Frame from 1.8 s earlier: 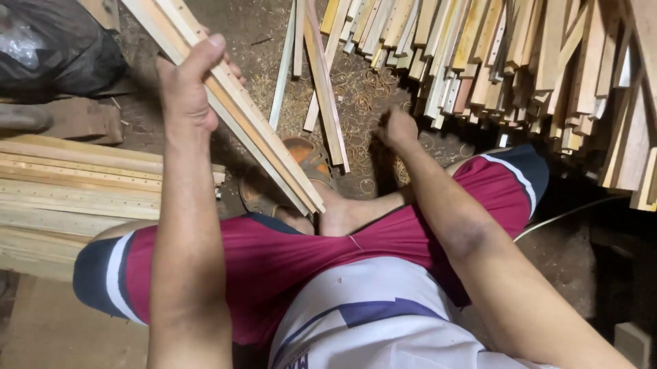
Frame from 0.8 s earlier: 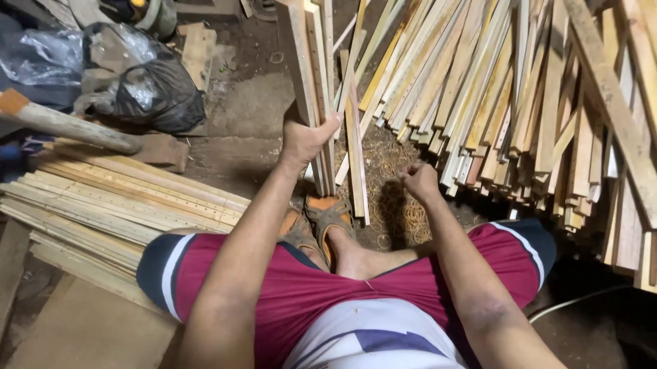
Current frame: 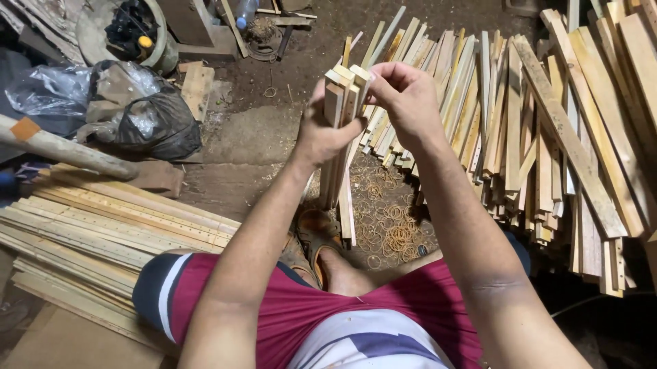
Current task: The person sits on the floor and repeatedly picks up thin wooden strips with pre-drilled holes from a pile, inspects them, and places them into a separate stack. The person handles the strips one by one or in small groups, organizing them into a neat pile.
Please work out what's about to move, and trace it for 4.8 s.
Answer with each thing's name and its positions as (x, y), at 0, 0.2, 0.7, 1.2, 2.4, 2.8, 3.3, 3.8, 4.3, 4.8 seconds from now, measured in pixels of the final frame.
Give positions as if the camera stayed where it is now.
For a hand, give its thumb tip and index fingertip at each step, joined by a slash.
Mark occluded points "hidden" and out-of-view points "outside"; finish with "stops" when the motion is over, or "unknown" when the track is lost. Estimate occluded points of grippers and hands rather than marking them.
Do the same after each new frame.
bundle of pale wooden strips: (338, 133) (337, 133) (353, 127) (334, 112) (336, 128) (357, 111) (367, 120) (356, 112) (363, 124) (348, 158)
left hand: (360, 124)/(347, 92) (365, 119)/(358, 103) (377, 110)/(375, 114) (353, 108)/(344, 104) (328, 118)/(321, 105) (346, 118)/(341, 104) (376, 135)/(353, 108) (371, 119)/(357, 72) (376, 143)/(377, 113) (364, 157)/(374, 126)
right hand: (365, 78)/(366, 82) (367, 88)/(368, 90) (353, 68)/(358, 80) (351, 121)/(350, 118) (381, 200)/(388, 195) (387, 193)/(388, 194) (394, 33)/(396, 42) (410, 27)/(408, 33) (409, 86)/(401, 93) (431, 102)/(419, 102)

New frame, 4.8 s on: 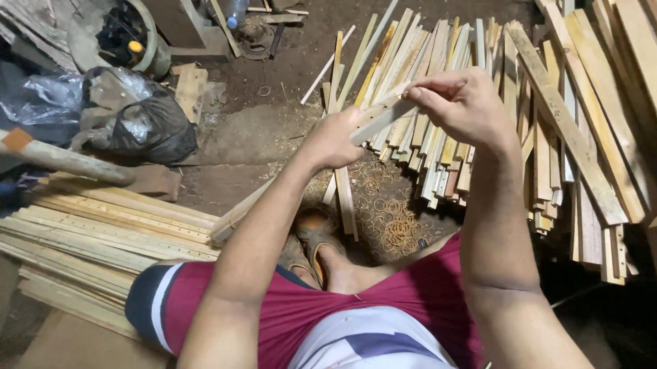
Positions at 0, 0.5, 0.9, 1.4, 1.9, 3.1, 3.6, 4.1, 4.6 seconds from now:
bundle of pale wooden strips: (323, 159) (293, 103) (231, 137) (219, 188) (109, 278) hidden (84, 303) stops
bundle of yellowish drilled wooden strips: hidden hidden hidden hidden hidden hidden (330, 137) (329, 158) (341, 168)
narrow tan wooden strip: hidden hidden hidden hidden hidden hidden (338, 107) (316, 110) (307, 84)
left hand: (353, 155)/(362, 123) (299, 32)/(296, 47) (147, 73)/(167, 83) (183, 161)/(194, 164) (127, 261)/(96, 290) (280, 162)/(297, 170) (335, 138)/(336, 139) (334, 168)/(328, 173) (349, 177)/(339, 181)
right hand: (415, 96)/(404, 97) (312, 208)/(318, 179) (332, 220)/(333, 205) (311, 193)/(301, 198) (179, 312)/(180, 286) (301, 151)/(293, 176) (351, 212)/(356, 206) (351, 195)/(345, 200) (340, 223)/(338, 230)

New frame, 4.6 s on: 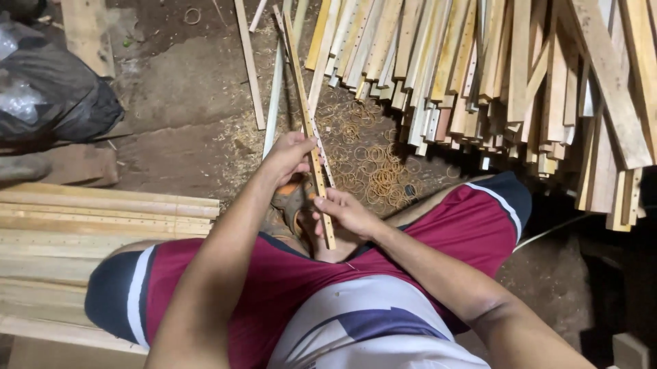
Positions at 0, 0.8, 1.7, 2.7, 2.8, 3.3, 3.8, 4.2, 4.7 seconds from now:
bundle of yellowish drilled wooden strips: (308, 128) (276, 78) (262, 90) (246, 97) (249, 94) (260, 92) (269, 99) (245, 91) (245, 83)
pinkish drilled wooden strip: (306, 108) (244, 44) (244, 44) (244, 44) (244, 44) (250, 54) (255, 63) (259, 70) (256, 74)
flat beige wooden strip: hidden (318, 54) (294, 72) (272, 79) stops
left hand: (319, 139)/(308, 141) (274, 76)/(276, 77) (260, 79)/(261, 82) (243, 84)/(247, 88) (244, 84)/(249, 87) (255, 78)/(258, 76) (269, 84)/(268, 88) (250, 92)/(239, 93) (254, 92)/(244, 96)
right hand: (316, 198)/(315, 205) (370, 83)/(391, 86) (287, 152)/(304, 151) (319, 114)/(327, 120) (325, 111)/(330, 122) (281, 154)/(279, 140) (277, 173)/(279, 162) (305, 152)/(318, 151) (331, 80)/(338, 67)

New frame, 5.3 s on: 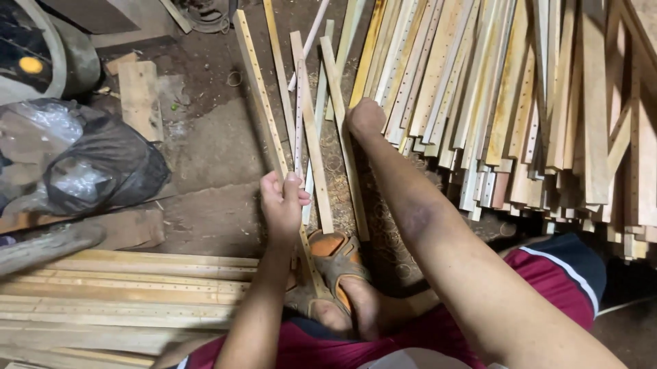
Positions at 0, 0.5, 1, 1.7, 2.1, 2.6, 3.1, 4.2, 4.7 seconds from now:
bundle of yellowish drilled wooden strips: (277, 154) (286, 163) (281, 168) (286, 187) (269, 223) (246, 217) (218, 205) (238, 179) (253, 173)
narrow tan wooden strip: (283, 140) (283, 140) (283, 140) (283, 140) (283, 140) (283, 140) (283, 140) (306, 124) hidden
left hand: (290, 174)/(280, 174) (292, 173)/(283, 172) (284, 168)/(285, 165) (281, 178)/(281, 171) (273, 199)/(274, 206) (239, 197)/(226, 188) (227, 195)/(233, 202) (255, 174)/(259, 183) (274, 173)/(268, 172)
right hand: (347, 111)/(360, 112) (378, 120)/(381, 128) (374, 174)/(364, 164) (328, 277)/(310, 262) (309, 304)/(297, 292) (323, 206)/(321, 213) (303, 171)/(306, 170) (330, 174)/(326, 179) (307, 240)/(313, 256)

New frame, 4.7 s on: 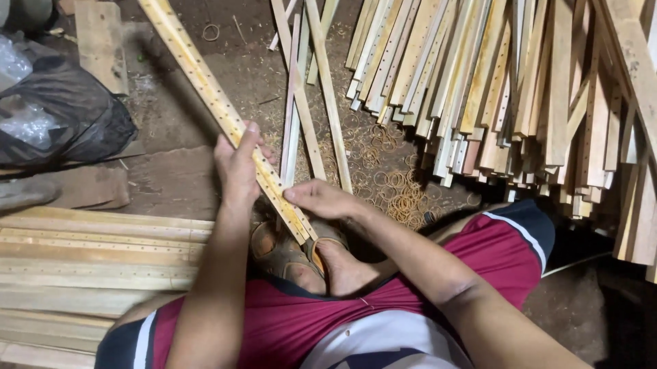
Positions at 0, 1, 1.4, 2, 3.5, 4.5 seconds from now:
bundle of yellowish drilled wooden strips: (232, 123) (231, 106) (248, 115) (258, 142) (248, 127) (244, 118)
pinkish drilled wooden strip: (289, 108) (289, 108) (289, 108) (289, 108) (245, 114) hidden
left hand: (254, 123)/(247, 125) (261, 124)/(253, 124) (273, 126)/(266, 125) (275, 135)/(262, 136) (289, 149)/(275, 142) (278, 127)/(270, 122)
right hand: (287, 196)/(293, 213) (362, 120)/(369, 124) (377, 137)/(369, 128) (310, 241)/(293, 200) (297, 168)/(299, 174) (343, 203)/(335, 161)

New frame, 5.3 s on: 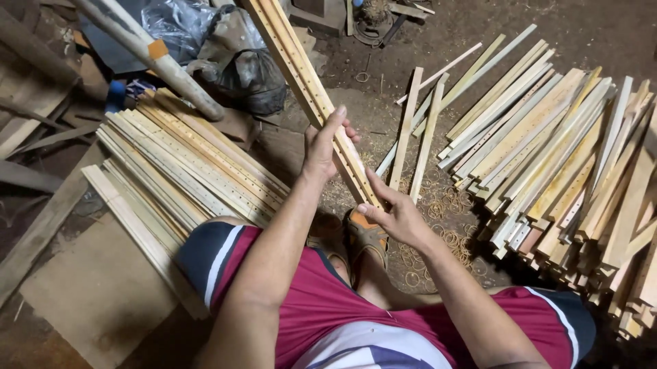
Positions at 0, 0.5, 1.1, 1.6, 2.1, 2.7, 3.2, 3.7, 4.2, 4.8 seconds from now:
bundle of yellowish drilled wooden strips: (315, 100) (325, 133) (334, 134) (350, 136) (383, 143) (403, 181) (420, 155) (440, 152) (338, 121) (380, 170)
left hand: (344, 117)/(342, 119) (342, 120)/(336, 112) (345, 109)/(355, 111) (374, 123)/(371, 116) (403, 160)/(398, 146) (408, 200)/(410, 183) (438, 177)/(437, 161) (440, 173)/(448, 138) (352, 100)/(285, 73) (390, 192)/(386, 166)
right hand: (352, 210)/(362, 168) (429, 185)/(396, 171) (360, 234)/(365, 207) (432, 227)/(444, 222) (444, 206)/(443, 207) (475, 88)/(476, 94) (456, 142)/(455, 151) (495, 140)/(489, 165) (403, 233)/(399, 214) (426, 227)/(437, 224)

